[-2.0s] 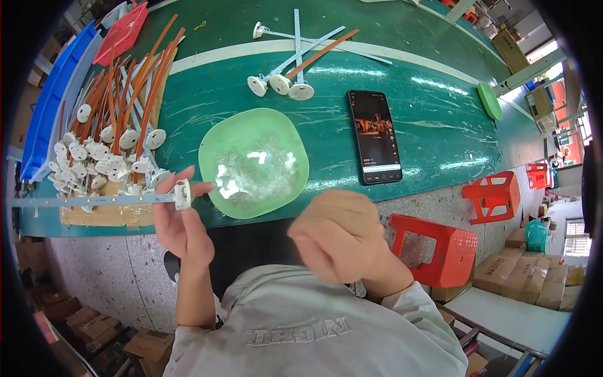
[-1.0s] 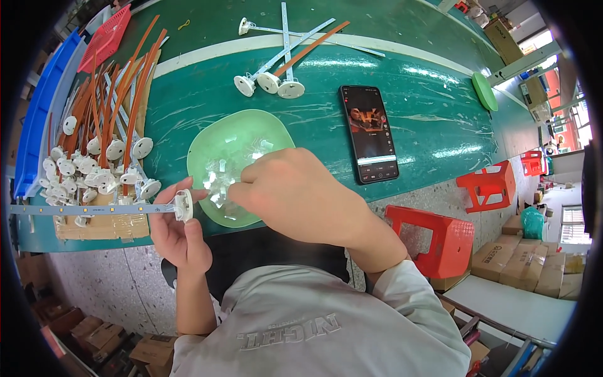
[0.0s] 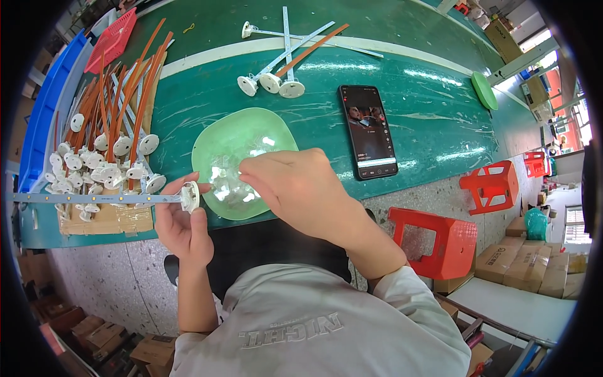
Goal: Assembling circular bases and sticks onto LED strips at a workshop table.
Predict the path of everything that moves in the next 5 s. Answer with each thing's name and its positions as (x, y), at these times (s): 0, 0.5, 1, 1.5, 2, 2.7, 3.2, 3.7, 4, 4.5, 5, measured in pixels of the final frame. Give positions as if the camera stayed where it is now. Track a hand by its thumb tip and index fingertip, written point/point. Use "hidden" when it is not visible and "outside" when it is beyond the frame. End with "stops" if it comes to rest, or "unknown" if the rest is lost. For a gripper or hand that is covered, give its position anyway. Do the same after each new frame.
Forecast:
LED strip with round white base: (115, 199) (116, 200) (111, 199) (104, 188) (151, 266) (153, 264) (150, 280) (146, 273) (148, 280) (144, 283) (201, 307)
left hand: (200, 205)/(183, 177) (204, 204)/(186, 178) (201, 208)/(183, 180) (202, 200)/(186, 174) (256, 319)/(239, 263) (244, 338)/(227, 267) (251, 345)/(227, 276) (229, 369)/(221, 296) (241, 375)/(242, 321) outside/(229, 344) (284, 316)/(254, 277)
right hand: (253, 182)/(250, 171) (264, 184)/(251, 178) (285, 192)/(275, 187) (314, 204)/(311, 194) (270, 283)/(270, 278) (260, 302)/(259, 296) (260, 292)/(262, 286) (265, 283)/(264, 274) (269, 285)/(267, 278) (272, 300)/(274, 293) (290, 282)/(291, 283)

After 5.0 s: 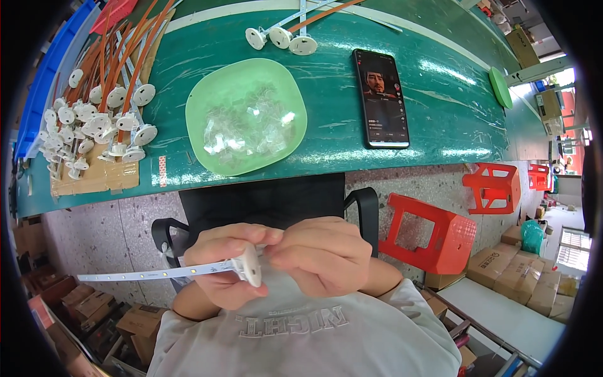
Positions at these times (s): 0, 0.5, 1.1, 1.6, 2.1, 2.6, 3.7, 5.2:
LED strip with round white base: (174, 272) (171, 268) (162, 270) (159, 277) (162, 265) (160, 274) hidden hidden
LED strip with round white base: (318, 16) (318, 16) (318, 16) (318, 16) (318, 16) (318, 16) (318, 16) (340, 9)
left hand: (269, 293)/(238, 242) (269, 307)/(245, 252) (271, 309)/(256, 259) (269, 335)/(277, 300) (270, 320)/(271, 272) (261, 325)/(259, 281) (86, 101)/(77, 109) (308, 52)/(324, 35)
right hand: (280, 254)/(281, 253) (277, 266)/(277, 263) (277, 275)/(268, 272) (284, 304)/(278, 302) (274, 285)/(269, 282) (276, 294)/(269, 293) (313, 130)/(319, 131) (304, 136)/(311, 139)

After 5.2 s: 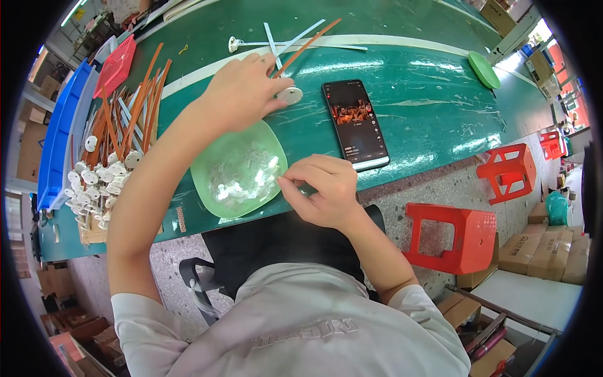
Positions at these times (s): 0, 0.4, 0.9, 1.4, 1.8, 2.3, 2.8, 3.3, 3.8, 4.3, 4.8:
LED strip with round white base: (301, 50) (266, 44) (222, 42) (318, 119) (223, 197) (180, 219) (175, 199) (128, 192) (133, 184) (138, 178) (133, 178)
left hand: (281, 99)/(292, 80) (274, 113)/(285, 100) (263, 57)/(272, 55) (279, 242)/(293, 229) (275, 311)/(284, 272) (273, 303)/(277, 264) (258, 299)/(263, 260) (188, 235)/(185, 198) (199, 225)/(196, 192) (204, 223)/(198, 193) (209, 220)/(203, 190)
right hand: (288, 176)/(293, 178) (303, 176)/(309, 177) (328, 205)/(330, 207) (296, 259)/(301, 246) (286, 300)/(279, 305) (273, 290)/(267, 291) (273, 281)/(260, 282) (249, 203)/(238, 183) (251, 198)/(247, 192) stops

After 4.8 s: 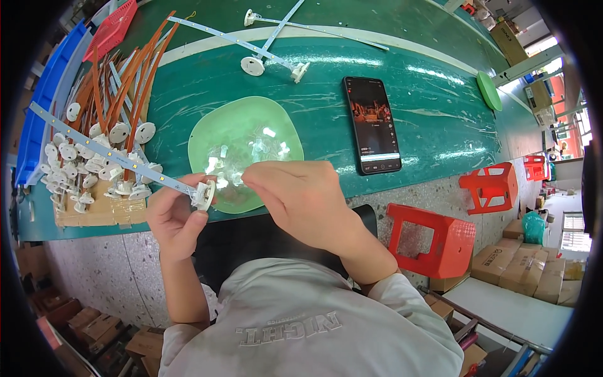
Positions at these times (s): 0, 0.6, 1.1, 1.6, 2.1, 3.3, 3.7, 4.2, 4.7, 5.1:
LED strip with round white base: (119, 158) (129, 281) (136, 294) (148, 326) (158, 332) (179, 290) (181, 302) (188, 308) (184, 319) (180, 315)
left hand: (205, 213)/(198, 177) (233, 361)/(222, 291) outside/(236, 325) (270, 375)/(238, 326) (258, 367)/(221, 322) (274, 314)/(244, 251) (274, 316)/(247, 267) (276, 330)/(250, 289) (279, 332)/(253, 295) (281, 333)/(255, 298)
right hand: (257, 187)/(254, 183) (249, 279)/(247, 277) (258, 287)/(259, 279) (264, 290)/(265, 286) (273, 281)/(272, 281) (286, 270)/(282, 270) (290, 287)/(280, 286) (283, 295)/(279, 298) (286, 304)/(282, 302) (289, 307)/(286, 303)

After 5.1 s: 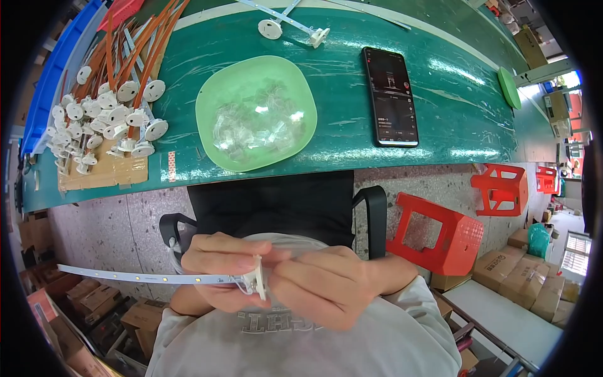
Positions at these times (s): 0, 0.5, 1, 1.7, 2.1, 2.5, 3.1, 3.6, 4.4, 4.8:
LED strip with round white base: (164, 279) (170, 283) (168, 281) (163, 277) (168, 253) (105, 255) (110, 194) (135, 194) (137, 226) (139, 234)
left hand: (273, 310)/(249, 266) (277, 308)/(250, 267) (269, 315)/(251, 279) (259, 327)/(247, 289) (265, 296)/(248, 252) (175, 241)/(146, 200) (181, 242)/(195, 197) (191, 232)/(209, 197) (236, 253)/(227, 201) (230, 266)/(217, 210)
right hand: (286, 281)/(282, 275) (286, 283)/(282, 275) (278, 296)/(276, 292) (278, 295)/(271, 296) (277, 268)/(266, 265) (311, 205)/(313, 202) (291, 198)/(287, 195) (257, 227)/(254, 223) (253, 237)/(245, 237) (247, 248)/(239, 243)

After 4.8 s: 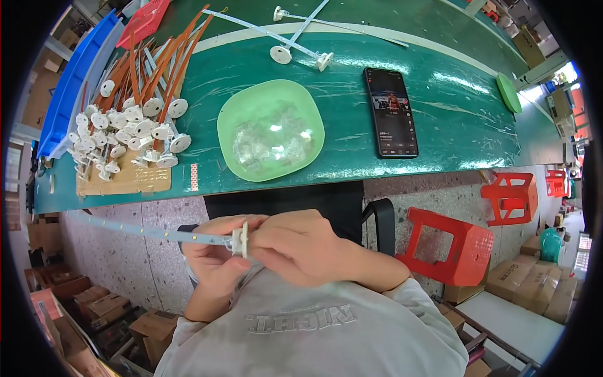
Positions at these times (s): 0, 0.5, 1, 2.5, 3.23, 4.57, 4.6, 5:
LED strip with round white base: (269, 33) (269, 33) (269, 33) (267, 126) (293, 143) (196, 157) (195, 158) (131, 199)
left hand: (247, 264)/(237, 216) (98, 144)/(95, 153) (109, 103)/(96, 115) (298, 220)/(310, 183) (300, 229)/(304, 215) (279, 279)/(273, 216) (279, 281)/(277, 222) (213, 183)/(185, 162)
right hand: (263, 249)/(256, 243) (354, 137)/(354, 139) (329, 147)/(335, 152) (306, 220)/(314, 203) (319, 228)/(324, 214) (308, 242)/(301, 243) (308, 242)/(300, 244) (269, 142)/(263, 125)

